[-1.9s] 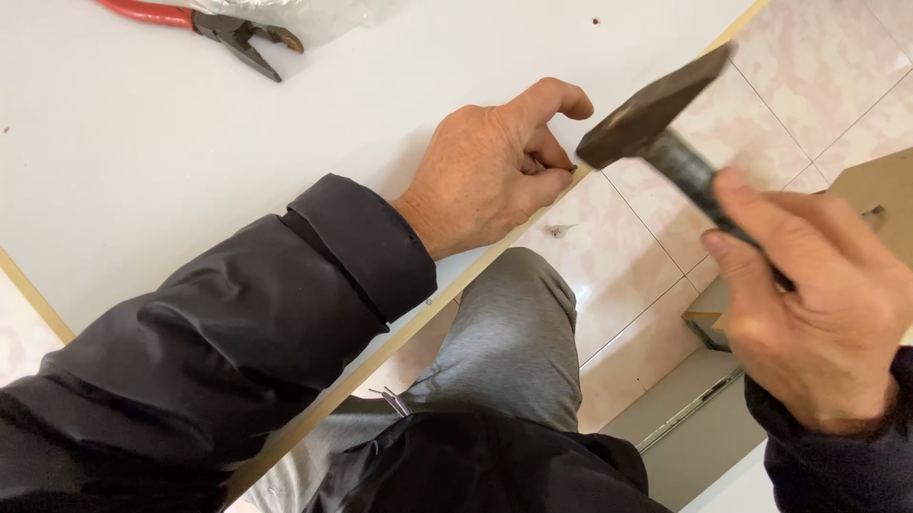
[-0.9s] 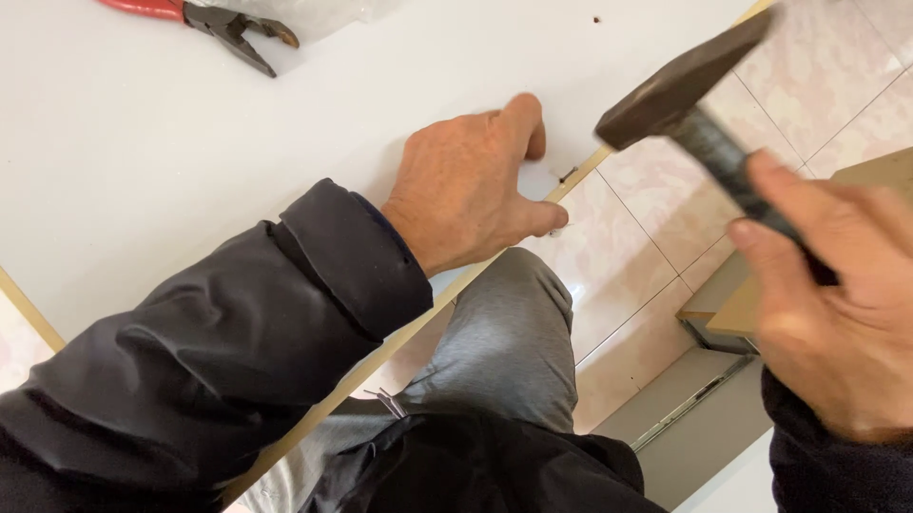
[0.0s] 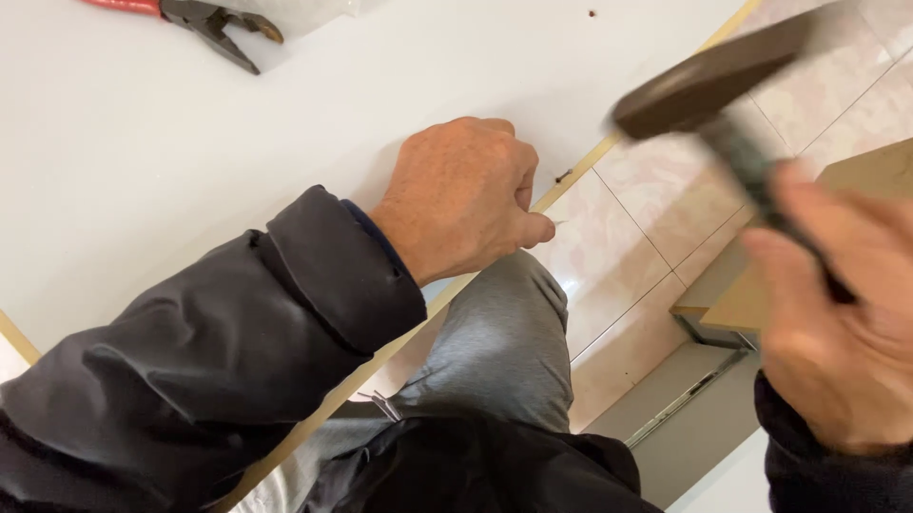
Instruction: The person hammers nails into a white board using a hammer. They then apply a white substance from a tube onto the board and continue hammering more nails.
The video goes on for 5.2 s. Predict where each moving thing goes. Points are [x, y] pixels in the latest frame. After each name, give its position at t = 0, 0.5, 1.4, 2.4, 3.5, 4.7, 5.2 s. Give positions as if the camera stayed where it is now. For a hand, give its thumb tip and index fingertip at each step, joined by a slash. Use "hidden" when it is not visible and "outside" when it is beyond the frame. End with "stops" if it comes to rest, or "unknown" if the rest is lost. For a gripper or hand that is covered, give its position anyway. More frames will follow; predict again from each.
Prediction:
hammer with dark metal handle: [742, 154] [666, 173] [668, 191] [721, 178] [699, 237] [718, 253] [686, 245]
left hand: [543, 229]/[510, 217] [541, 234]/[508, 222] [525, 263]/[479, 236] [545, 257]/[486, 234] outside outside outside
right hand: [764, 231]/[779, 178] [710, 218]/[712, 193] [699, 234]/[709, 221] [714, 238]/[745, 197] [691, 277]/[679, 256] [708, 294]/[696, 271] [669, 290]/[657, 275]

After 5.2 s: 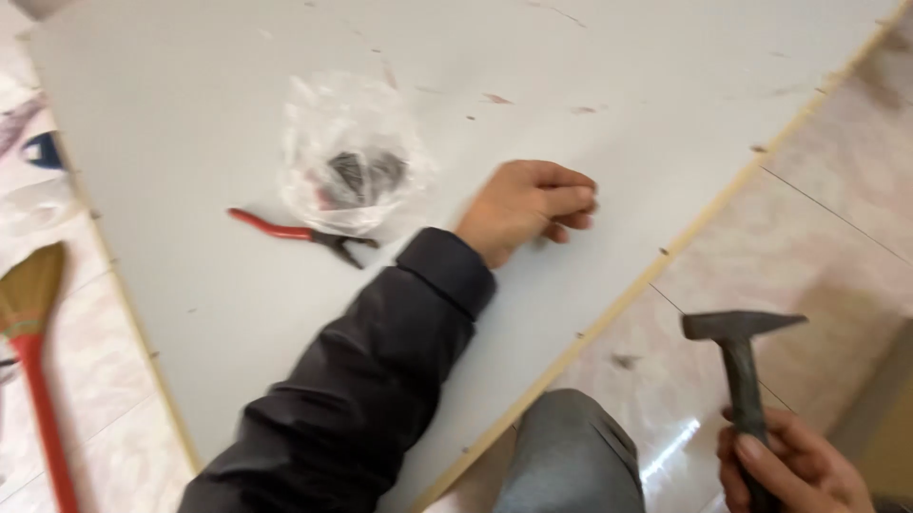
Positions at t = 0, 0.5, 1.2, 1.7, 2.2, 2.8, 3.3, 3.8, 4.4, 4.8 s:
hammer with dark metal handle: [745, 390] [736, 391] [734, 396] [728, 393] [726, 395] [730, 395] [729, 395] [778, 337] [673, 213] [670, 211]
small metal nail: [593, 182] [592, 174] [593, 185] [596, 201] [587, 171] [594, 194] [596, 205] stops
left hand: [589, 194]/[591, 194] [583, 176]/[594, 175] [585, 183]/[585, 165] [582, 187]/[581, 165] [588, 179]/[591, 169] [575, 190]/[602, 178] [543, 203]/[587, 198] [588, 202]/[605, 172] [591, 204]/[594, 171] [592, 202]/[593, 172]
right hand: [736, 441]/[721, 422] [737, 444]/[717, 417] [733, 445]/[716, 420] [729, 444]/[713, 428] [723, 444]/[710, 428] [728, 446]/[713, 429] [727, 447]/[713, 428] [772, 389]/[784, 345] [702, 253]/[700, 210] [702, 247]/[698, 209]

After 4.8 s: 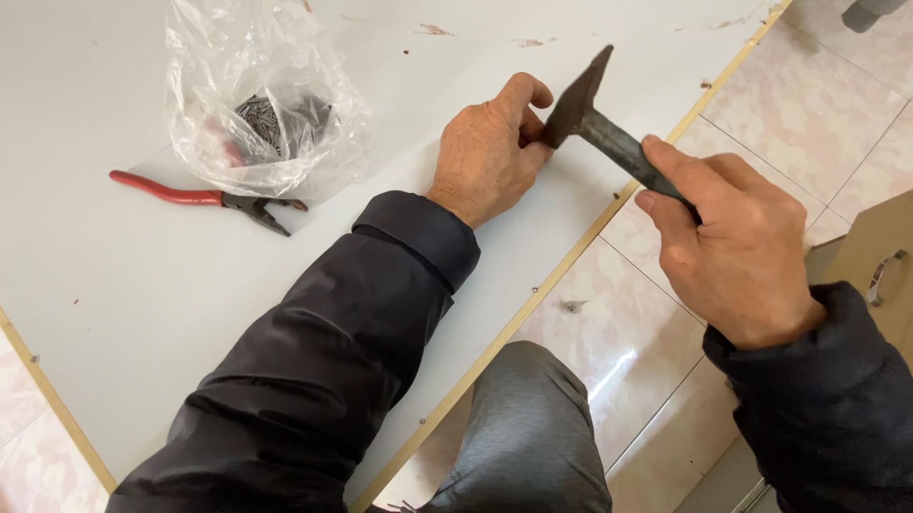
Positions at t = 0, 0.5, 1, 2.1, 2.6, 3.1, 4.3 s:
hammer with dark metal handle: [623, 151] [635, 142] [640, 137] [620, 168] [610, 170] [641, 135] [594, 163]
left hand: [541, 145]/[542, 112] [530, 146]/[539, 104] [511, 155]/[528, 97] [494, 149]/[526, 100] [495, 148]/[526, 100] [478, 144]/[524, 100] [486, 139]/[514, 93]
right hand: [655, 189]/[653, 148] [661, 186]/[660, 138] [666, 188]/[677, 136] [642, 211]/[650, 166] [639, 208]/[641, 171] [673, 194]/[681, 145] [633, 196]/[628, 152]

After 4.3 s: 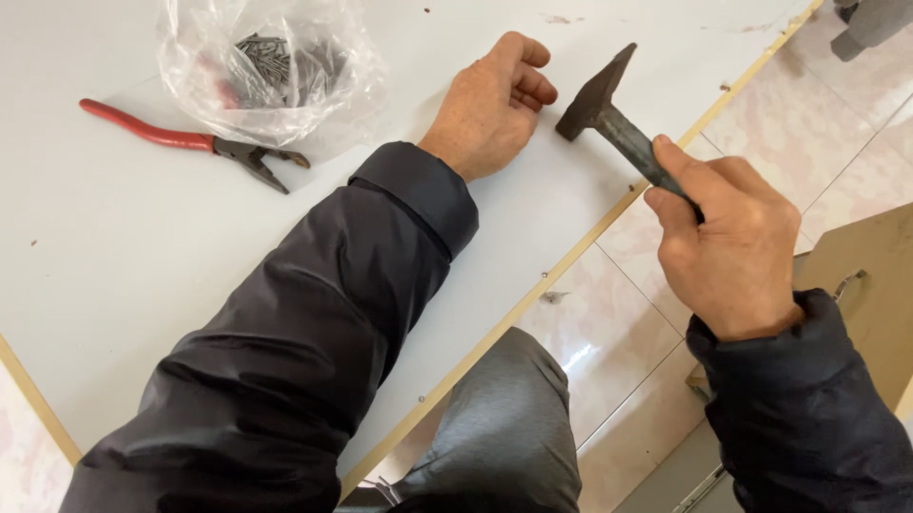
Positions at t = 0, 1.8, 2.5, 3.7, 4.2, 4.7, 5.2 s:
hammer with dark metal handle: [632, 147] hidden [650, 18] [625, 10] stops
small white glue tube with long nozzle: [552, 296] [552, 296] [597, 280] [909, 113] [877, 106] [864, 105] [863, 104]
left hand: [515, 111]/[549, 66] [570, 136]/[579, 129] [575, 145]/[591, 135] [616, 20]/outside [606, 16]/outside stops
right hand: [662, 187]/[665, 140] [550, 309]/[577, 294] [584, 282]/[582, 288] [893, 148]/[903, 128] [873, 135]/[875, 123] [863, 136]/[865, 122] [862, 135]/[865, 120]

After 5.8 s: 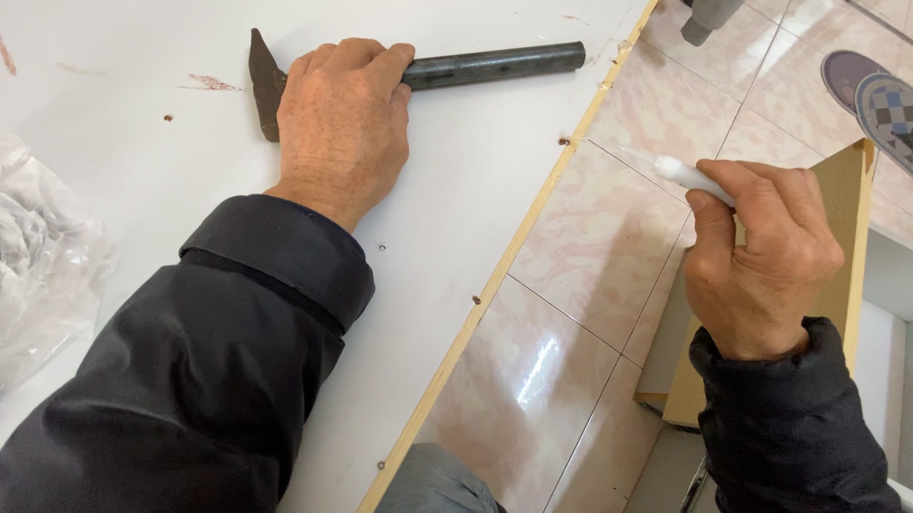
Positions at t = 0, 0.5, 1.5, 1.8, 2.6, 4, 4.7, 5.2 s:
hammer with dark metal handle: [408, 74] [409, 75] [333, 128] [287, 160] stops
small white glue tube with long nozzle: [686, 175] [684, 180] [650, 315] [633, 324] [618, 318] [647, 322] [553, 456] [544, 452]
right hand: [708, 186]/[705, 170] [708, 189]/[701, 175] [660, 309]/[673, 305] [655, 327]/[663, 317] [639, 320]/[646, 308] [665, 335]/[665, 316] [569, 437]/[575, 444] [559, 431]/[564, 439]

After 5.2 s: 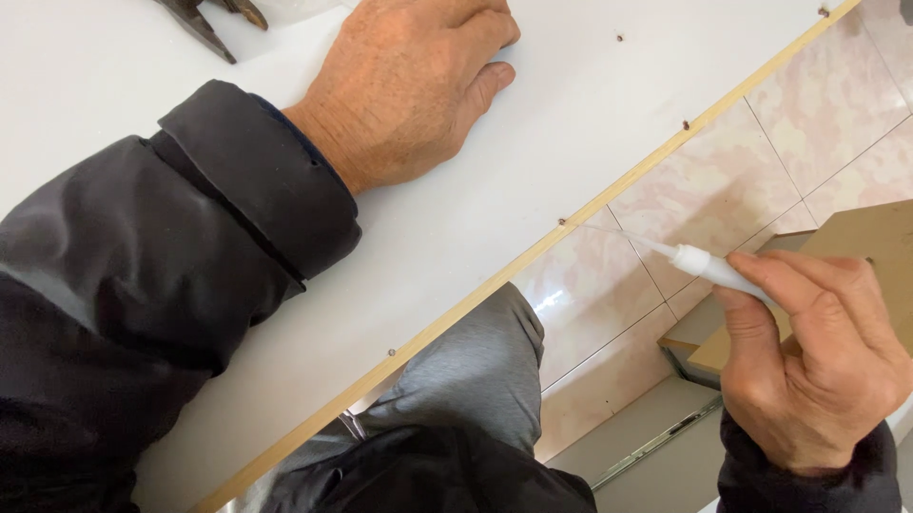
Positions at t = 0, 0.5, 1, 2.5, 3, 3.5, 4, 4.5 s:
small white glue tube with long nozzle: [708, 266] [708, 266] [703, 267] [748, 109] [743, 108] [788, 92] outside outside
left hand: [503, 72]/[495, 49] [503, 72]/[499, 48] [501, 73]/[502, 40] [498, 66]/[507, 32] [498, 66]/[505, 35] [500, 62]/[505, 33] [501, 63]/[502, 38] outside
right hand: [726, 257]/[741, 257] [732, 254]/[742, 259] [730, 262]/[744, 257] [765, 129]/[776, 99] [760, 130]/[772, 99] [789, 112]/[821, 76] outside outside

